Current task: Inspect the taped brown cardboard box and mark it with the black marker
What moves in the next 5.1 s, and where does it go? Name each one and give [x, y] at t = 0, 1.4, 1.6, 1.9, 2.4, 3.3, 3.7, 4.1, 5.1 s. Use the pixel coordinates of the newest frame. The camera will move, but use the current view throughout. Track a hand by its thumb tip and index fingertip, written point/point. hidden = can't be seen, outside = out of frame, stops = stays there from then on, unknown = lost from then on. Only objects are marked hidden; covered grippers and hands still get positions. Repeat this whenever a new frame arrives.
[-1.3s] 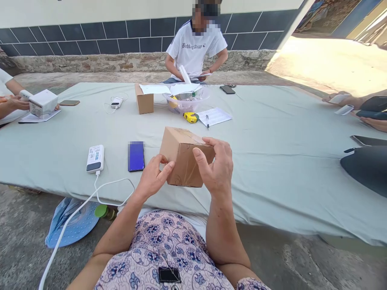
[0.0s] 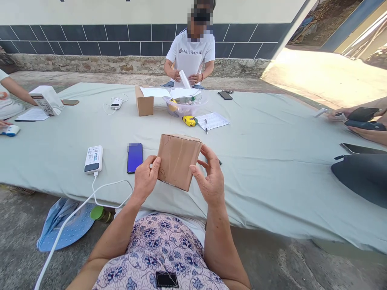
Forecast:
taped brown cardboard box: [179, 161] [179, 149] [179, 149] [177, 149] [174, 148] [177, 145] [176, 146] [174, 146] [187, 156]
left hand: [159, 157]/[160, 165] [169, 166]/[164, 161] [170, 166]/[164, 160] [166, 166]/[163, 144] [174, 172]/[168, 148] [148, 157]/[145, 141] [142, 155]/[146, 145] [139, 154]/[145, 146] [158, 173]/[153, 148]
right hand: [190, 164]/[201, 145] [198, 166]/[198, 149] [197, 167]/[197, 149] [193, 167]/[194, 149] [188, 170]/[191, 149] [195, 165]/[209, 151] [200, 166]/[211, 151] [207, 169]/[209, 150] [208, 168]/[219, 154]

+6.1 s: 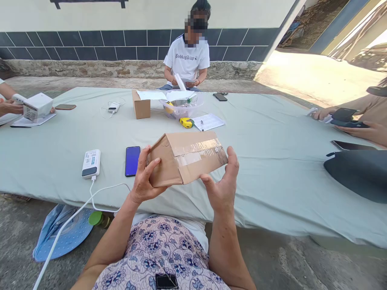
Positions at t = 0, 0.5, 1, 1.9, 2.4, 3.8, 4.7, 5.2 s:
taped brown cardboard box: [184, 159] [184, 159] [182, 167] [172, 161] [168, 156] [175, 151] [187, 157] [187, 166]
left hand: [170, 182]/[160, 159] [159, 180]/[149, 150] [146, 169]/[147, 152] [143, 159]/[146, 152] [139, 157]/[142, 155] [142, 156]/[149, 155] [154, 161]/[163, 164] [154, 161]/[158, 165]
right hand: [198, 174]/[228, 147] [220, 162]/[224, 154] [221, 165]/[220, 154] [202, 167]/[205, 154] [197, 170]/[199, 156] [203, 180]/[205, 156] [226, 172]/[219, 156] [227, 164]/[216, 156]

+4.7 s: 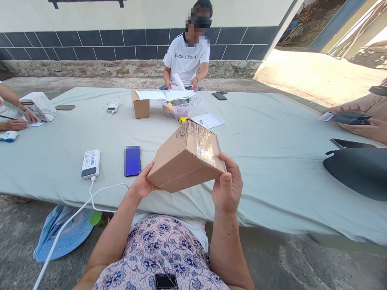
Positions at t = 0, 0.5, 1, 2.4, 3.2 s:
taped brown cardboard box: [186, 157] [186, 165] [187, 161] [188, 162] [188, 167]
left hand: [153, 162]/[162, 164] [154, 161]/[157, 165] [184, 185]/[166, 153] [177, 190]/[164, 152] [170, 196]/[158, 151]
right hand: [225, 172]/[217, 155] [226, 163]/[215, 156] [219, 162]/[212, 154] [219, 164]/[222, 154] [237, 165]/[216, 160]

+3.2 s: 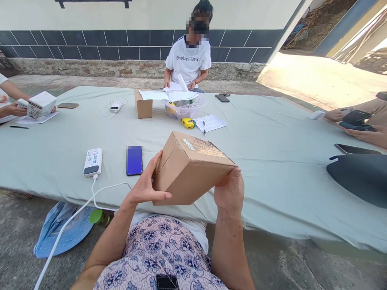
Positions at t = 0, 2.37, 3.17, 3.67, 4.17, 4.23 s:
taped brown cardboard box: [190, 168] [180, 166] [182, 168] [177, 172] [187, 169] [188, 169]
left hand: [172, 196]/[160, 151] [168, 178]/[154, 149] [178, 184]/[163, 152] [179, 178]/[160, 147] [180, 187]/[169, 154] [179, 187]/[169, 154]
right hand: [241, 167]/[219, 161] [190, 202]/[198, 179] [181, 164]/[203, 137] [178, 164]/[192, 142] [197, 157]/[207, 144] [198, 156]/[208, 144]

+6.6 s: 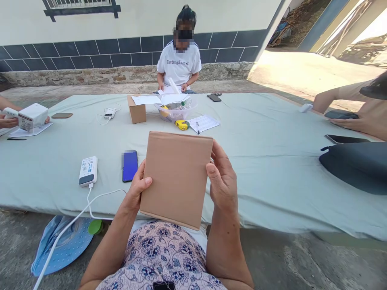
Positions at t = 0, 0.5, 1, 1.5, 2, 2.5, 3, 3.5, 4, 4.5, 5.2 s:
taped brown cardboard box: [177, 179] [159, 163] [153, 160] [157, 156] [159, 154] [167, 162] [171, 176] [170, 182] [163, 186] [164, 187] [171, 191]
left hand: [151, 177]/[155, 158] [135, 167]/[142, 157] [129, 166]/[137, 159] [138, 169]/[146, 160] [135, 163]/[144, 161] [141, 164]/[154, 167] [156, 172]/[159, 173] [150, 167]/[158, 170] [162, 187]/[141, 155] [158, 185]/[150, 163] [142, 177]/[140, 162]
right hand: [207, 162]/[209, 139] [184, 173]/[187, 145] [181, 178]/[183, 148] [188, 175]/[184, 148] [180, 183]/[180, 153] [199, 192]/[190, 164] [196, 174]/[190, 158] [193, 161]/[190, 157] [169, 169]/[171, 163] [179, 164]/[178, 165] [202, 160]/[196, 158]

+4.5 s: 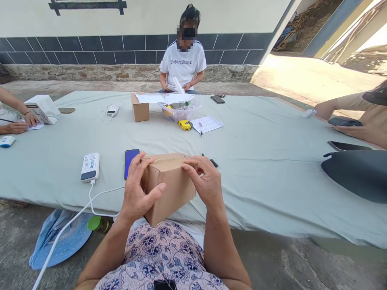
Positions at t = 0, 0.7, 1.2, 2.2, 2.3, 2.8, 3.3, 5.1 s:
taped brown cardboard box: [168, 185] [176, 190] [177, 191] [186, 200] [185, 204] [185, 206] [192, 180] [173, 158]
left hand: [162, 183]/[155, 161] [147, 174]/[145, 159] [143, 172]/[143, 167] [152, 183]/[151, 169] [150, 182]/[150, 174] [146, 170]/[151, 175] [161, 179]/[165, 161] [159, 174]/[154, 153]
right hand: [184, 163]/[183, 164] [208, 160]/[201, 158] [213, 164]/[199, 154] [225, 163]/[209, 157] [225, 164]/[208, 158] [226, 163]/[208, 158] [235, 159]/[217, 155] unknown

